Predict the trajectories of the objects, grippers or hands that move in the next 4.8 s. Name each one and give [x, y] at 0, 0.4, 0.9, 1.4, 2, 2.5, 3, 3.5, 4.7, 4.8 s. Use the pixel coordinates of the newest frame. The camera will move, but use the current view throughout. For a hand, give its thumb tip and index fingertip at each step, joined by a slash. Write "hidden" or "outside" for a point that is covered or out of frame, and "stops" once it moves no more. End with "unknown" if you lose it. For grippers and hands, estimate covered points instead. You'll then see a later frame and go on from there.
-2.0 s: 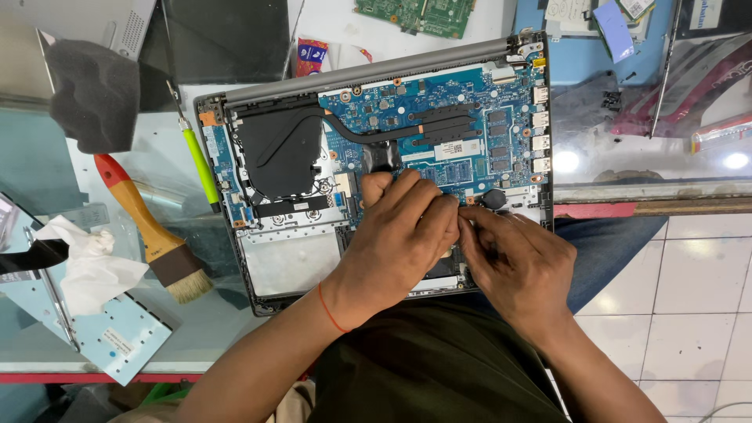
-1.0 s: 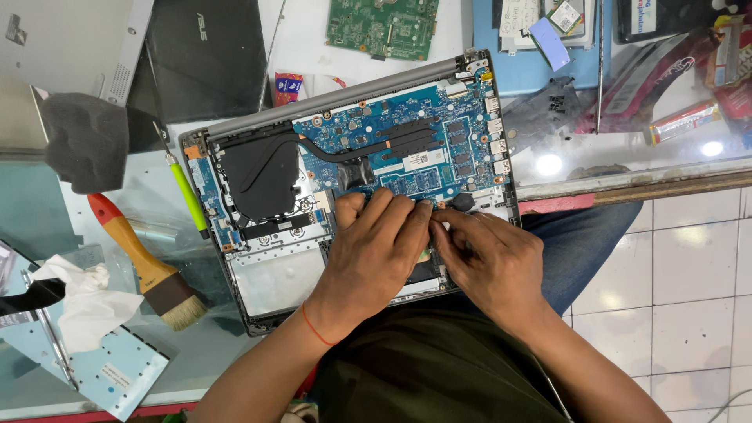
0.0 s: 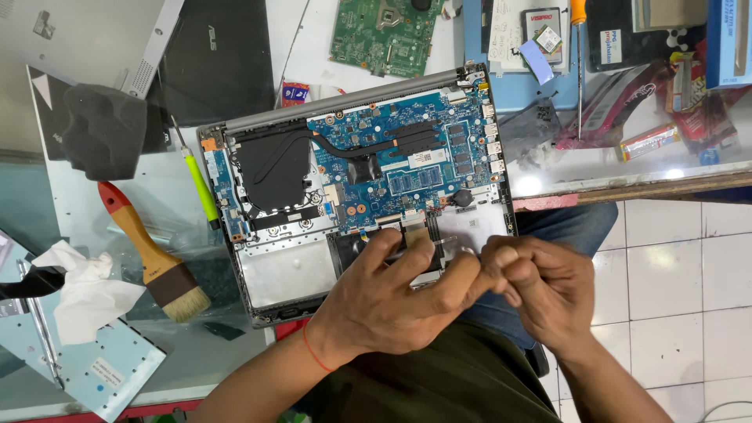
neon green precision screwdriver: [196, 175] [196, 175] [196, 175] [196, 175] [196, 175] [196, 175] [189, 168] [199, 133] [443, 186] [444, 187]
left hand: [491, 276]/[486, 259] [411, 231]/[443, 204] [430, 388]/[375, 215] [497, 231]/[377, 125] [355, 218]/[267, 131] [126, 224]/[136, 225] [188, 195]/[195, 226] [185, 159]/[175, 159] [419, 203]/[418, 184] [420, 208]/[421, 188]
right hand: [508, 260]/[501, 287] [566, 131]/[567, 123] [427, 363]/[411, 193] [499, 257]/[389, 83] [475, 247]/[450, 234] [605, 79]/[607, 91] [631, 82]/[629, 79] [615, 86]/[613, 86] [500, 170]/[501, 164] [499, 170]/[500, 160]

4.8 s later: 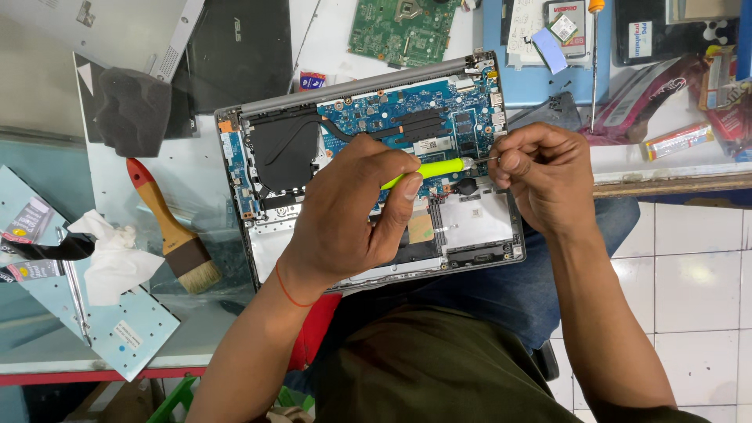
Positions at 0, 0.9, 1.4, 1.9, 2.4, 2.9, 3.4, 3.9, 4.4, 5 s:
neon green precision screwdriver: [436, 169] [412, 183] [419, 179] [426, 176] [433, 172] hidden hidden hidden hidden hidden
left hand: [411, 189]/[415, 170] [410, 190]/[408, 173] [437, 182]/[419, 184] [434, 176]/[443, 174] [438, 173]/[424, 164] [458, 182]/[432, 188] [449, 170]/[432, 184] [447, 189]/[460, 194] [457, 178]/[471, 200] [450, 193]/[449, 210]
right hand: [501, 159]/[503, 149] [449, 192]/[451, 178] [446, 215]/[442, 181] [451, 210]/[452, 182] [451, 198]/[456, 189] [455, 191]/[456, 186] [445, 204]/[448, 183] [462, 195]/[478, 199] [472, 182]/[487, 196] [474, 179]/[502, 201]

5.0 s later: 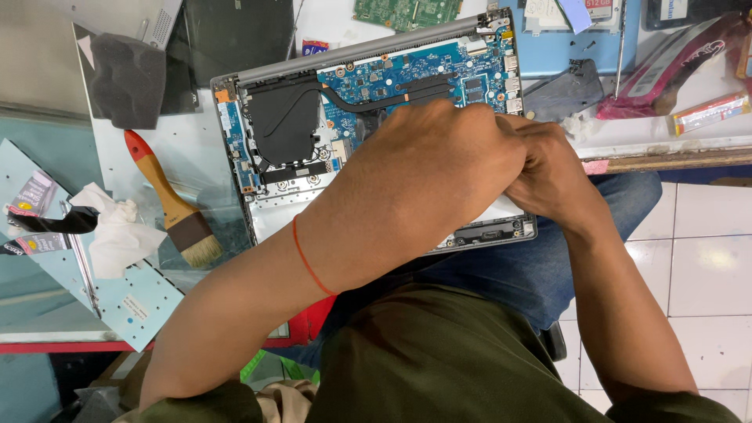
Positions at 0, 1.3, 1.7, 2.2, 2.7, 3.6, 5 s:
left hand: [457, 166]/[455, 184] [464, 163]/[480, 183] [446, 152]/[454, 192] [486, 162]/[502, 171] [475, 153]/[485, 168] [460, 157]/[470, 171] [358, 106]/[373, 126]
right hand: [484, 153]/[513, 176] [482, 146]/[507, 163] [464, 155]/[474, 151] [492, 172]/[511, 183] [500, 167]/[533, 177] [476, 159]/[475, 167] [592, 51]/[590, 38]

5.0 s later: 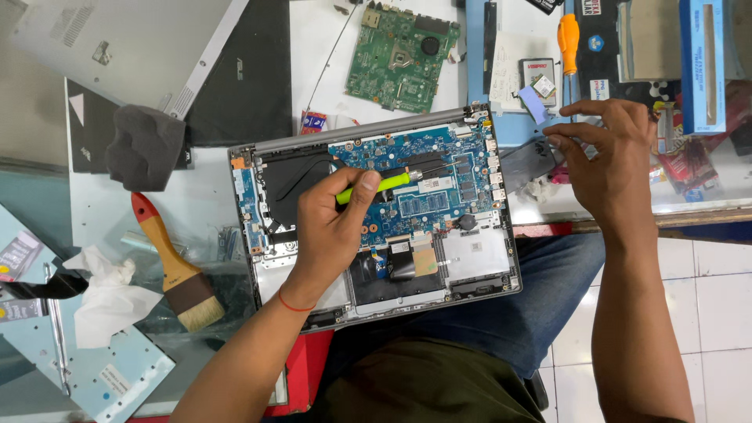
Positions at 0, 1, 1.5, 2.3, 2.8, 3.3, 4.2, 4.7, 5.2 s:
neon green precision screwdriver: [390, 183] [395, 193] [399, 195] [419, 197] [473, 184] [489, 185] [493, 173] [494, 175] hidden
left hand: [374, 179]/[382, 194] [376, 192]/[384, 197] [382, 196]/[386, 199] [406, 197]/[409, 191] [460, 186]/[463, 179] [488, 191]/[489, 178] [490, 175]/[477, 174] [484, 176]/[473, 181] [493, 162]/[472, 161]
right hand: [551, 136]/[549, 128] [568, 131]/[562, 130] [554, 137]/[553, 132] [485, 188]/[498, 175] [498, 184]/[501, 179] [504, 180]/[505, 174] [493, 183]/[497, 172] [491, 184]/[495, 173] [500, 176]/[502, 160]

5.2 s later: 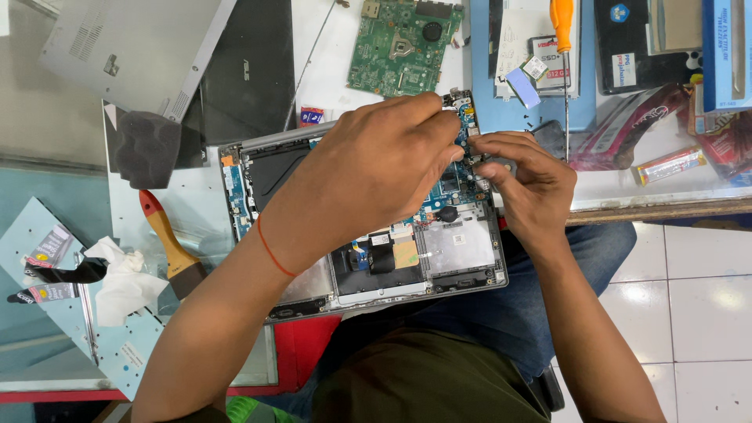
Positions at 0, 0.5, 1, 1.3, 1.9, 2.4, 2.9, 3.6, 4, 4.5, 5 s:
left hand: [453, 152]/[428, 152] [443, 137]/[453, 145] [459, 149]/[482, 160] [464, 144]/[496, 146] [470, 139]/[499, 107] [479, 153]/[493, 165] [475, 145]/[484, 154] [500, 147]/[504, 160] [497, 141]/[499, 153] [480, 135]/[485, 145] [358, 171]/[369, 165]
right hand: [476, 166]/[479, 149] [525, 151]/[487, 143] [492, 160]/[483, 153] [494, 157]/[507, 188] [482, 153]/[489, 157] [483, 166]/[505, 182] [495, 170]/[516, 186] [488, 167]/[508, 183] [484, 168]/[504, 183] [479, 165]/[498, 179] [456, 154]/[450, 148]

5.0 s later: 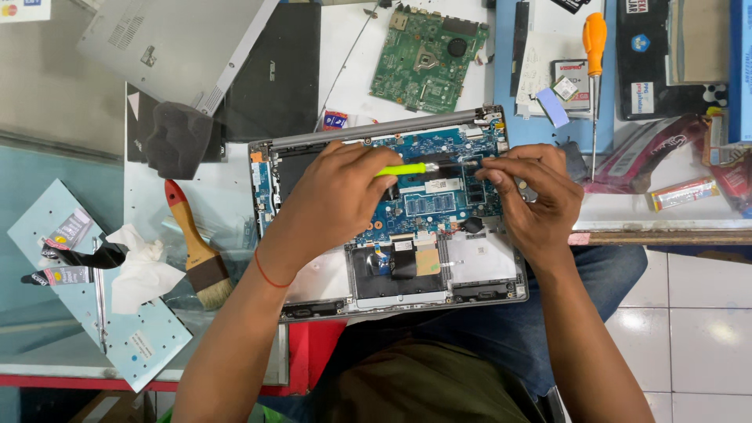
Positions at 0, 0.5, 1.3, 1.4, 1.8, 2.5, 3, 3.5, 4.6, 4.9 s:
neon green precision screwdriver: [410, 169] [352, 127] [366, 160] [371, 161] [375, 160] [375, 160] [389, 138] [401, 117] stops
crumpled white tissue: [141, 270] [141, 270] [141, 270] [141, 270] [151, 255] [387, 86] [371, 119] [437, 154] [438, 157] [433, 159]
left hand: [392, 177]/[402, 172] [337, 144]/[341, 140] [349, 164]/[346, 161] [358, 168]/[349, 158] [159, 263]/[130, 273] [381, 97]/[357, 106] [392, 117]/[390, 113] [430, 149]/[428, 156] [426, 166]/[429, 160] [423, 164]/[423, 158]
right hand: [488, 167]/[483, 161] [445, 104]/[452, 99] [424, 395]/[403, 383] [423, 387]/[402, 374] [485, 225]/[477, 220] [392, 99]/[400, 81] [411, 135]/[395, 127] [428, 130]/[425, 123] [422, 138]/[425, 125] [423, 142]/[426, 124]

